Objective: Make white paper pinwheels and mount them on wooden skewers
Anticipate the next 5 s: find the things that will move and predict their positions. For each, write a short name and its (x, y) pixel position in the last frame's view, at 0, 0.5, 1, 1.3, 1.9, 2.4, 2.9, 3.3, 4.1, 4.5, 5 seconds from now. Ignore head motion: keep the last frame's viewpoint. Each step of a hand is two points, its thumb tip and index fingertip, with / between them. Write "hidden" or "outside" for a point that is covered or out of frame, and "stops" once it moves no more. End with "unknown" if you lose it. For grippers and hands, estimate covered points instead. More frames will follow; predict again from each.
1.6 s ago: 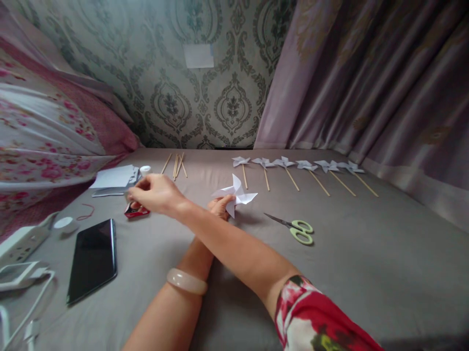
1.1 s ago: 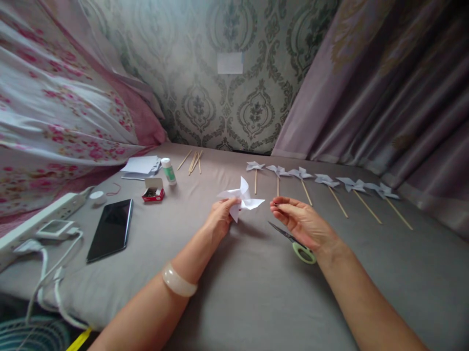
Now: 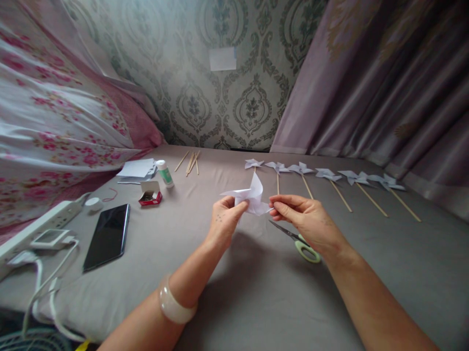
white paper pinwheel: (249, 198) (250, 196) (250, 198) (250, 197) (246, 200) (238, 198) (235, 198) (235, 198) (253, 201) (256, 202) (259, 202)
small metal thumbtack: (270, 204) (270, 204) (277, 201) (276, 201) (274, 201) (263, 219) (265, 230) (263, 224) (258, 210) (258, 209) hidden
left hand: (251, 202)/(252, 201) (250, 202)/(251, 201) (251, 202)/(250, 204) (250, 203)/(250, 204) (246, 202)/(245, 204) (239, 202)/(236, 204) (237, 201)/(233, 201) (237, 201)/(233, 202) (253, 207)/(254, 206) (258, 208)/(260, 204) (261, 207)/(262, 205)
right hand: (272, 204)/(270, 201) (270, 205)/(273, 201) (277, 198)/(277, 195) (276, 197)/(277, 194) (275, 204)/(274, 201) (261, 220)/(261, 217) (269, 229)/(264, 228) (264, 232)/(259, 233) (259, 210)/(259, 211) (263, 207)/(259, 207) (264, 208)/(259, 208)

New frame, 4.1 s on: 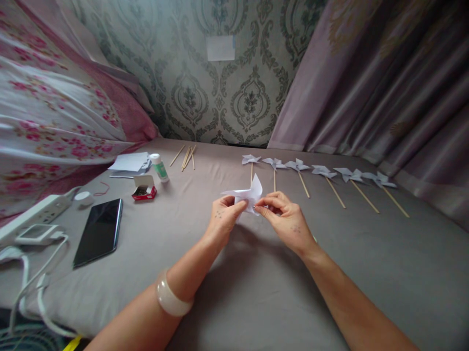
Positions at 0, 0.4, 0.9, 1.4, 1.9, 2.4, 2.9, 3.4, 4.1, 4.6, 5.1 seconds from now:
white paper pinwheel: (249, 197) (253, 198) (256, 197) (255, 200) (254, 201) (254, 201) (254, 204) (253, 203) (255, 200) (256, 198) (259, 198)
left hand: (249, 203)/(250, 202) (254, 204)/(256, 199) (257, 203)/(258, 201) (258, 205)/(260, 203) (258, 207)/(260, 205) (259, 207)/(259, 207) (258, 210)/(257, 209) (258, 208)/(258, 205) (258, 205)/(258, 203) (259, 204)/(259, 197) (264, 206)/(259, 200)
right hand: (255, 206)/(255, 207) (259, 203)/(255, 203) (260, 204)/(255, 203) (260, 204)/(256, 204) (258, 205)/(257, 206) (258, 205)/(256, 207) (257, 204)/(255, 207) (257, 203)/(254, 205) (257, 201)/(258, 202) stops

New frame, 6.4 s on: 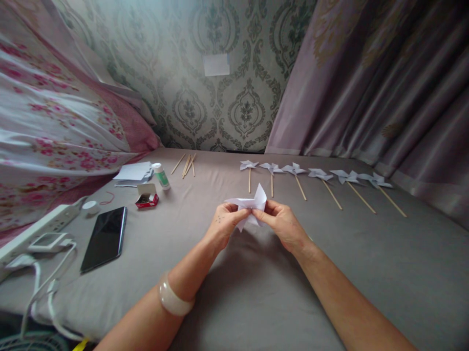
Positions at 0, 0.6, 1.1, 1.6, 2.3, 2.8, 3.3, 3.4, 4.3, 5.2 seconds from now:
white paper pinwheel: (251, 207) (253, 209) (257, 206) (254, 207) (255, 206) (255, 207) (254, 208) (254, 209) (277, 195) (306, 155)
wooden skewer: (193, 167) (193, 167) (193, 167) hidden hidden hidden (215, 183) (215, 184) (236, 215) (253, 175)
wooden skewer: (189, 167) (189, 167) (189, 167) (189, 167) (195, 159) (195, 163) (196, 168) stops
left hand: (255, 212)/(255, 210) (253, 215)/(255, 211) (192, 178)/(195, 175) (191, 176)/(196, 171) (196, 173)/(198, 178) unknown
right hand: (252, 211)/(250, 207) (252, 210)/(250, 206) (259, 206)/(262, 204) (257, 207)/(254, 204) (257, 206)/(255, 204) (257, 207)/(255, 204) (256, 209)/(255, 205) (256, 210)/(255, 205) (280, 195)/(281, 189) (310, 155)/(309, 155)

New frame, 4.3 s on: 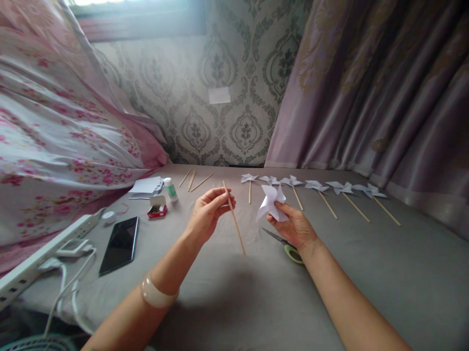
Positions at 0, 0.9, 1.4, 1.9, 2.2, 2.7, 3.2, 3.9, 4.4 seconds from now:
white paper pinwheel: (272, 204) (286, 170) (268, 181) (268, 181) (266, 180) (265, 179) (266, 177) (260, 176) (257, 179)
wooden skewer: (234, 218) (244, 181) (255, 158) (257, 160) (255, 158) (255, 157) (257, 157) hidden hidden
left hand: (230, 195)/(231, 192) (258, 168)/(257, 161) (260, 176)/(259, 170) (260, 177)/(263, 172) (259, 175)/(263, 172) (259, 176)/(262, 171) (259, 180)/(263, 172) (257, 184)/(261, 176) (258, 184)/(258, 181)
right hand: (274, 204)/(276, 199) (287, 171)/(288, 171) (274, 180)/(274, 176) (272, 178)/(272, 173) (273, 178)/(272, 172) (273, 178)/(271, 172) (272, 177)/(272, 166) (259, 178)/(259, 175) (256, 180)/(257, 179)

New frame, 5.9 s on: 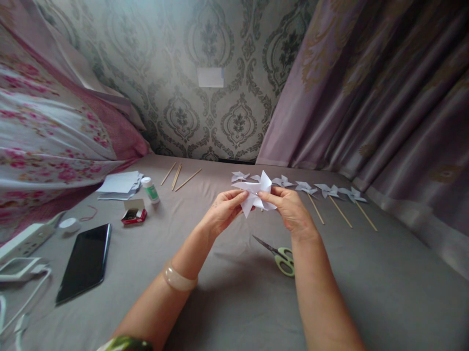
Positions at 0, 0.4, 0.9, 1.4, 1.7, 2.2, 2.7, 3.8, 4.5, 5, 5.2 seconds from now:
left hand: (252, 194)/(254, 194) (251, 192)/(253, 195) (252, 194)/(247, 195) (251, 192)/(244, 196) (254, 195)/(246, 197) (249, 190)/(250, 196) stops

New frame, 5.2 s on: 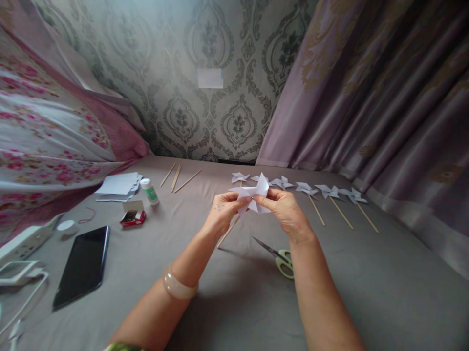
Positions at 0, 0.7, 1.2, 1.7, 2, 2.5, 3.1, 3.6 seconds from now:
white paper pinwheel: (253, 196) (254, 197) (254, 198) (275, 212) (288, 228) (289, 231) (285, 226) (264, 203)
wooden skewer: (233, 226) hidden hidden hidden hidden hidden hidden (232, 240)
left hand: (255, 199)/(252, 199) (257, 200)/(256, 198) (257, 201)/(255, 202) (274, 216)/(274, 214) (287, 232)/(287, 229) (288, 236)/(288, 233) (284, 230)/(283, 229) (264, 209)/(264, 207)
right hand: (252, 196)/(251, 193) (253, 197)/(251, 194) (254, 199)/(254, 195) (272, 216)/(276, 222) (287, 233)/(288, 240) (287, 236)/(287, 242) (282, 230)/(286, 238) (263, 207)/(263, 210)

